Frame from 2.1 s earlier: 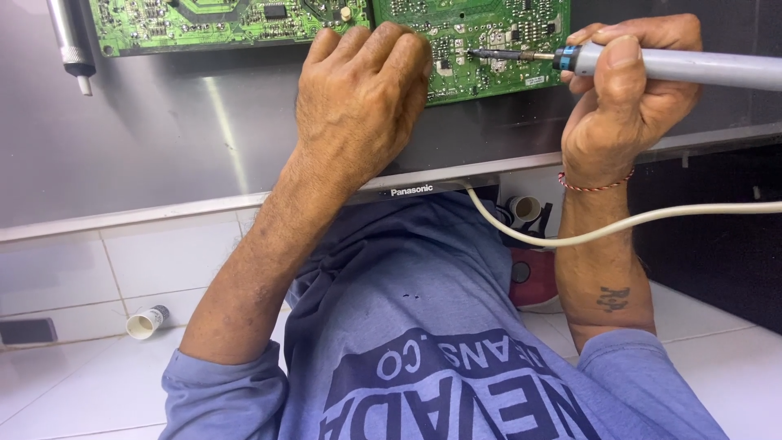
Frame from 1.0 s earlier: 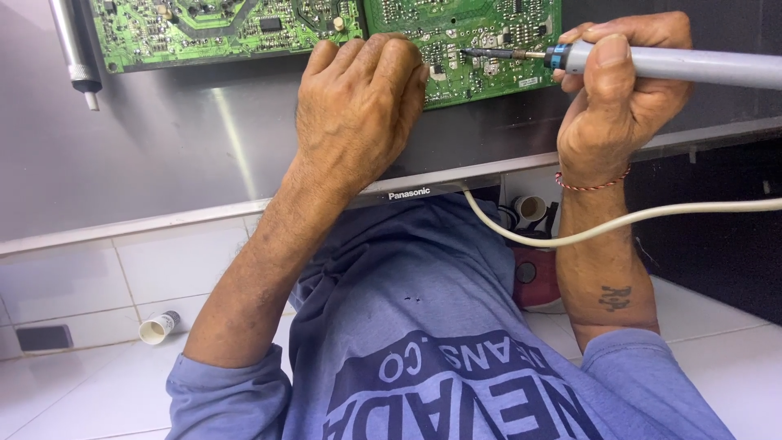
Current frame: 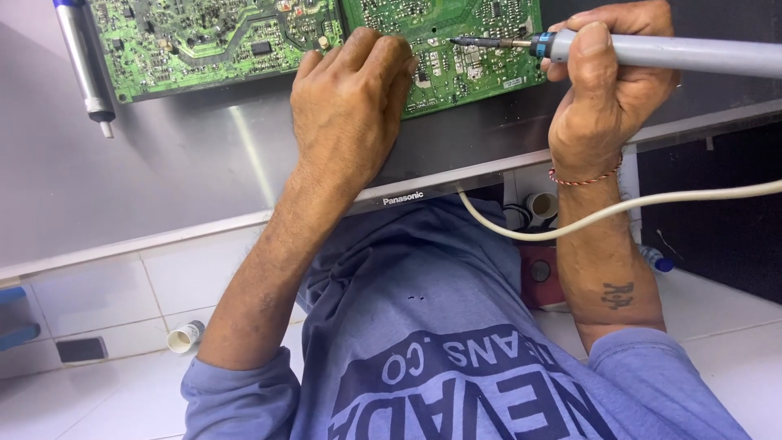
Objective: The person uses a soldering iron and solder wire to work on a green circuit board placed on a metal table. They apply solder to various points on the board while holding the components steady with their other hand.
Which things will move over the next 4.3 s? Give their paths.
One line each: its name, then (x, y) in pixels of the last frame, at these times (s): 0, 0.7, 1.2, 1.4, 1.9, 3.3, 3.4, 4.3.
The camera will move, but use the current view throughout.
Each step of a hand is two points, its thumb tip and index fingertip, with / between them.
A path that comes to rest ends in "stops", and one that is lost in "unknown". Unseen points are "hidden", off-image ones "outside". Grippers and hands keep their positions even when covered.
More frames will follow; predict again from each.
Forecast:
grey soldering iron: (608, 49) (597, 43) (593, 44) (592, 43) (592, 44) (589, 45) (597, 47) (597, 47)

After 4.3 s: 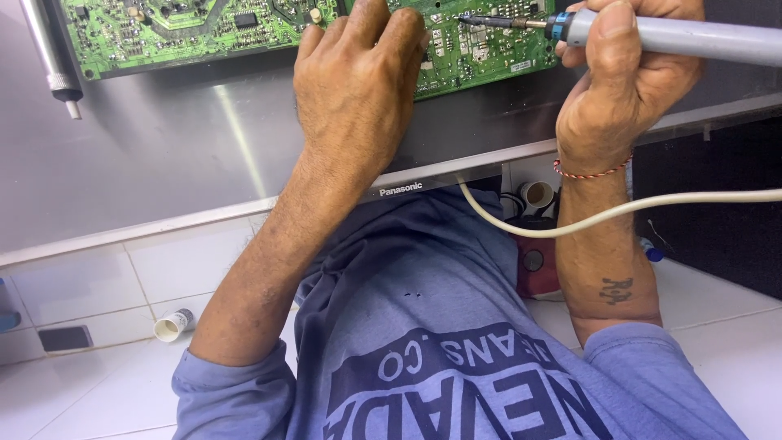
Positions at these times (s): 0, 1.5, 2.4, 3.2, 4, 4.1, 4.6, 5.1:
grey soldering iron: (618, 32) (618, 29) (638, 34) (639, 35) (626, 34) stops
right hand: (615, 9)/(617, 17) (611, 8)/(609, 14) (638, 11)/(628, 17) (644, 11)/(631, 17) (624, 11)/(614, 16) stops

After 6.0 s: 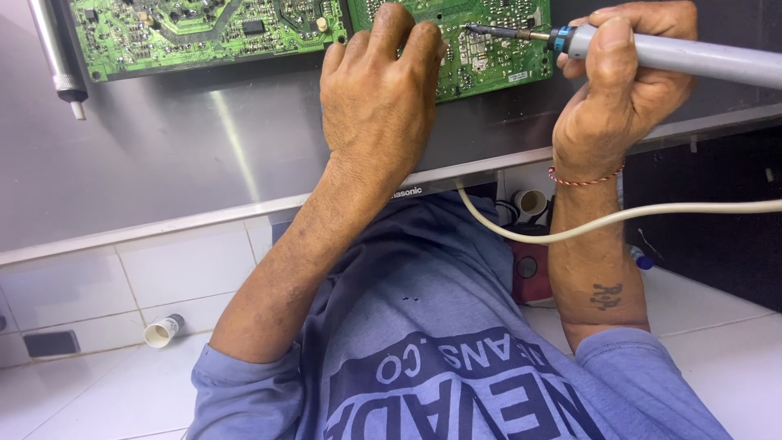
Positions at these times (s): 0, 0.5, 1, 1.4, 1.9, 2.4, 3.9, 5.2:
grey soldering iron: (622, 48) (642, 52) (641, 61) (627, 58) (622, 54) (620, 54) (619, 54) (625, 58)
left hand: (426, 33)/(421, 51) (432, 32)/(415, 39) (440, 38)/(420, 51) (433, 44)/(418, 59) (437, 46)/(422, 61) (434, 47)/(419, 59) (441, 45)/(424, 57) (441, 45)/(423, 58)
right hand: (618, 24)/(607, 28) (649, 32)/(634, 30) (641, 40)/(626, 37) (622, 35)/(613, 34) (615, 36)/(607, 35) (617, 34)/(604, 37) (612, 34)/(604, 33) (619, 36)/(609, 35)

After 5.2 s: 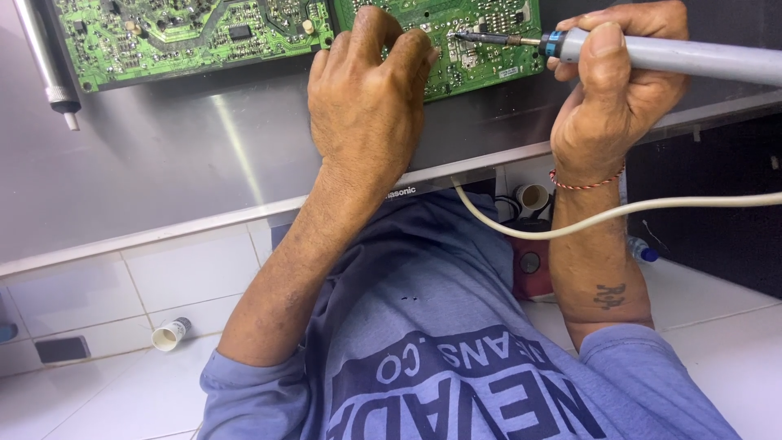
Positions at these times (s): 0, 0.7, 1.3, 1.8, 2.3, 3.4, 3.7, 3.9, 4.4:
grey soldering iron: (615, 50) (613, 48) (613, 48) (614, 48) (615, 51) (614, 49) (614, 48) (624, 52) (638, 44)
left hand: (430, 43)/(412, 57) (432, 43)/(412, 59) (429, 42)/(413, 57) (432, 42)/(412, 58) (431, 41)/(413, 59) (433, 42)/(413, 59) (430, 46)/(413, 58) (433, 48)/(414, 55) (414, 41)/(401, 50)
right hand: (607, 28)/(598, 28) (605, 29)/(598, 25) (606, 27)/(595, 25) (606, 26)/(597, 26) (609, 28)/(597, 26) (606, 25)/(597, 25) (605, 29)/(598, 25) (618, 28)/(608, 27) (641, 18)/(618, 28)

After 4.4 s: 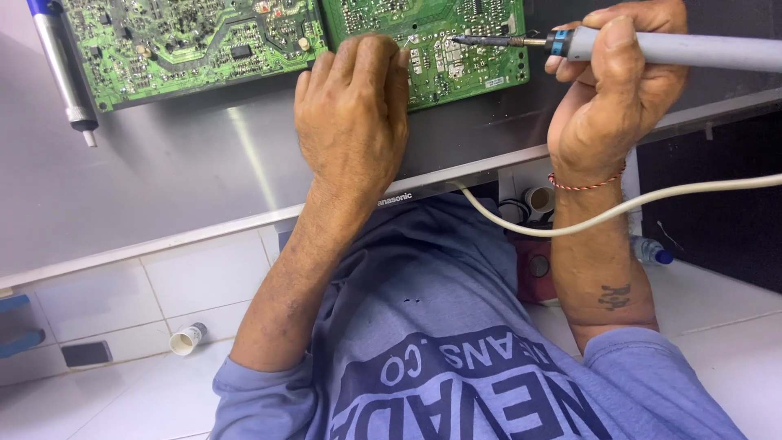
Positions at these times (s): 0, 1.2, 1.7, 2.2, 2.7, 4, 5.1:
grey soldering iron: (621, 46) (642, 52) (636, 35) (620, 33) (621, 37) (634, 35) (625, 38)
blue and yellow spool of solder wire: hidden (316, 125) (323, 131) (328, 131) hidden (297, 127) (306, 88)
left hand: (403, 52)/(391, 60) (429, 59)/(415, 72) (424, 44)/(416, 50) (438, 45)/(416, 58) (407, 60)/(393, 75) (270, 67)/(268, 75) (409, 39)/(416, 39)
right hand: (621, 21)/(602, 32) (656, 31)/(632, 37) (638, 10)/(618, 19) (615, 9)/(610, 23) (616, 13)/(614, 30) (630, 13)/(620, 18) (625, 14)/(609, 20)

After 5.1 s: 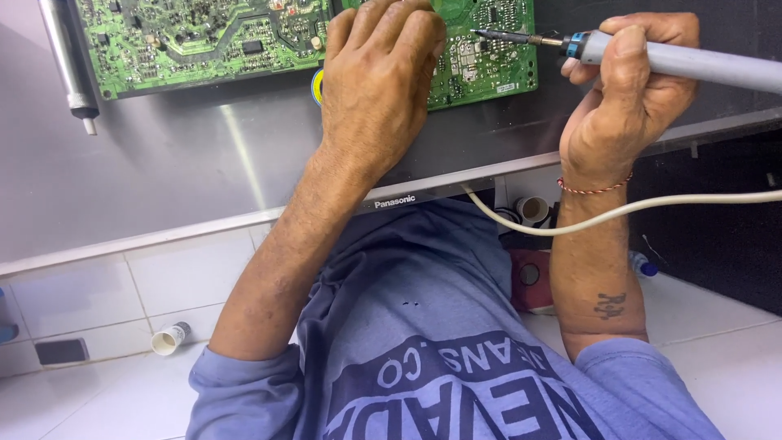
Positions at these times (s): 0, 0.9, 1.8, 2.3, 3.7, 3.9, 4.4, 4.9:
left hand: (424, 44)/(432, 44) (430, 43)/(433, 52) (438, 39)/(433, 52) (436, 39)/(432, 51) (434, 40)/(433, 47) (438, 36)/(435, 50) (448, 32)/(444, 39) (404, 31)/outside
right hand: (636, 31)/(618, 36) (621, 29)/(608, 36) (616, 31)/(604, 35) (612, 31)/(601, 35) (617, 34)/(608, 36) (631, 34)/(620, 37) (635, 32)/(617, 36) (630, 34)/(611, 37)

